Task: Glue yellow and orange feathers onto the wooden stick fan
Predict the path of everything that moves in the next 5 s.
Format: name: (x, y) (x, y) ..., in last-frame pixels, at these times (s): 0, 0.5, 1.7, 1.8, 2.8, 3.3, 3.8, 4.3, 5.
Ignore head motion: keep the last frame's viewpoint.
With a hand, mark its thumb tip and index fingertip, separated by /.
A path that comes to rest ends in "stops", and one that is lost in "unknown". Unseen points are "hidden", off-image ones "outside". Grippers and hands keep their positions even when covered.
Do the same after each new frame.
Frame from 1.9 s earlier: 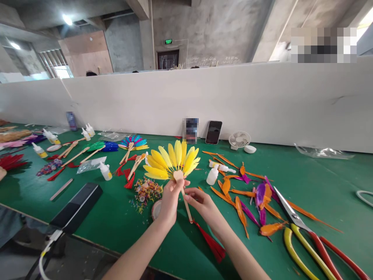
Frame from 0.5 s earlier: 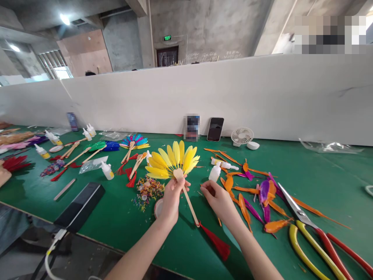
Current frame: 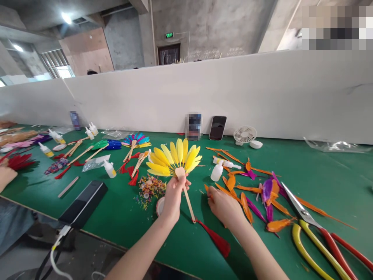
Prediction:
yellow feather fan with wooden handle and red tassel: (180, 172) (179, 172) (182, 170) (187, 168) (183, 166) (184, 166) (183, 165) (186, 167) (188, 169)
left hand: (187, 174)/(188, 175) (186, 174)/(187, 175) (192, 178)/(190, 177) (192, 178)/(189, 180) (187, 176)/(186, 178) (188, 176)/(187, 178) (188, 176)/(185, 178) (189, 177)/(187, 179) (193, 179)/(190, 182)
right hand: (212, 198)/(207, 198) (212, 191)/(209, 189) (186, 197)/(187, 206) (187, 195)/(187, 203) (188, 193)/(183, 192) (186, 197)/(181, 197) (187, 197)/(184, 189) (214, 133)/(209, 133) (203, 137)/(198, 137)

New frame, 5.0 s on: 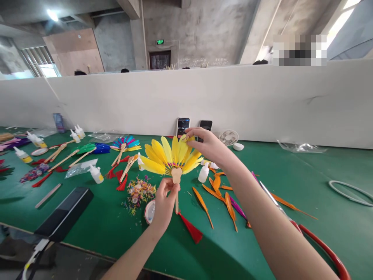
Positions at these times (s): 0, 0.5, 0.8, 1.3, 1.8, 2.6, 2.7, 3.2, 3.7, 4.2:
yellow feather fan with wooden handle and red tassel: (176, 173) (174, 172) (175, 172) (172, 171) (171, 171) (167, 170) (166, 169) (171, 165) (168, 172) (177, 187)
left hand: (180, 183)/(178, 185) (177, 182)/(175, 183) (177, 182)/(176, 185) (175, 179)/(173, 182) (175, 179)/(173, 181) (172, 177)/(170, 179) (172, 177)/(169, 180) (179, 181)/(175, 176) (177, 179)/(173, 182) (184, 198)/(180, 198)
right hand: (189, 142)/(185, 141) (183, 149)/(183, 153) (182, 154)/(186, 154) (181, 153)/(182, 151) (186, 146)/(186, 143) (196, 168)/(196, 169) (184, 186)/(184, 190) (177, 196)/(178, 201) (179, 198)/(183, 202) (204, 202)/(213, 209)

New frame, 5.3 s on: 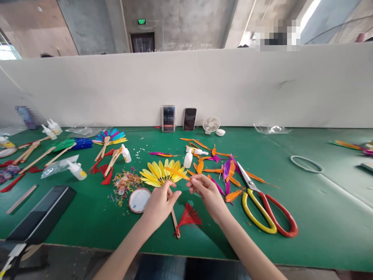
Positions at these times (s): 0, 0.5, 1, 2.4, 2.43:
orange feather: (178, 173) (152, 161) (155, 166) stops
left hand: (178, 191)/(177, 188) (162, 163)/(163, 166) (168, 170)/(167, 175) stops
right hand: (192, 178)/(191, 180) (174, 168)/(172, 171) (166, 179)/(172, 182) (173, 173)/(176, 183) (173, 173)/(175, 183)

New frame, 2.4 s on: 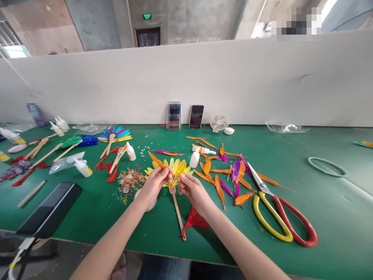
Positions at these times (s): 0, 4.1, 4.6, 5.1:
orange feather: (159, 163) (144, 160) stops
left hand: (171, 169)/(172, 173) (143, 166)/(144, 179) (132, 175)/(138, 180) (154, 160)/(157, 167)
right hand: (179, 173)/(180, 182) (113, 192)/(115, 192) (118, 194)/(112, 193) (154, 165)/(150, 171)

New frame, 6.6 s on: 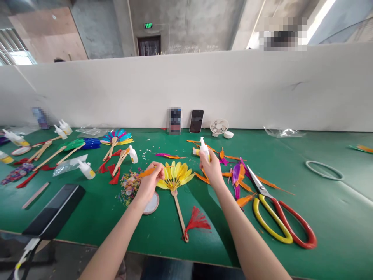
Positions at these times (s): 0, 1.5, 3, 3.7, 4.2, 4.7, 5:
orange feather: (148, 172) (154, 176) stops
small white glue bottle: (205, 151) (189, 158) (188, 158) (187, 162) (188, 162) (188, 160) (185, 159)
left hand: (164, 164)/(161, 170) (165, 164)/(167, 175) (166, 163)/(167, 174) (168, 165)/(169, 176) stops
right hand: (199, 151)/(199, 151) (187, 154)/(185, 156) (187, 155)/(185, 153) (186, 157)/(187, 158) (188, 158)/(189, 160) (190, 155)/(187, 153) (187, 157)/(185, 154)

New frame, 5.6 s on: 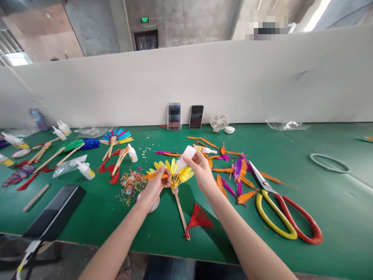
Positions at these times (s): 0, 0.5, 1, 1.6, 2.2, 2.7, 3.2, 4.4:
orange feather: (156, 176) (157, 177) (158, 176) (166, 178) (181, 191) (179, 188) (175, 190) (175, 190)
small white glue bottle: (185, 158) (187, 160) (189, 160) (192, 157) (198, 155) (199, 160) (191, 164) (192, 168)
left hand: (167, 163)/(169, 175) (170, 165)/(172, 176) (170, 166)/(172, 176) (173, 168)/(177, 180) (179, 188)/(176, 192) (177, 186)/(173, 189) (190, 170)/(189, 158) (200, 170)/(193, 168)
right hand: (183, 155)/(186, 155) (185, 155)/(190, 157) (185, 155)/(191, 159) (198, 149)/(192, 150) (201, 146)/(198, 146) (200, 151)/(197, 152) (189, 167)/(188, 161) (193, 171)/(190, 166)

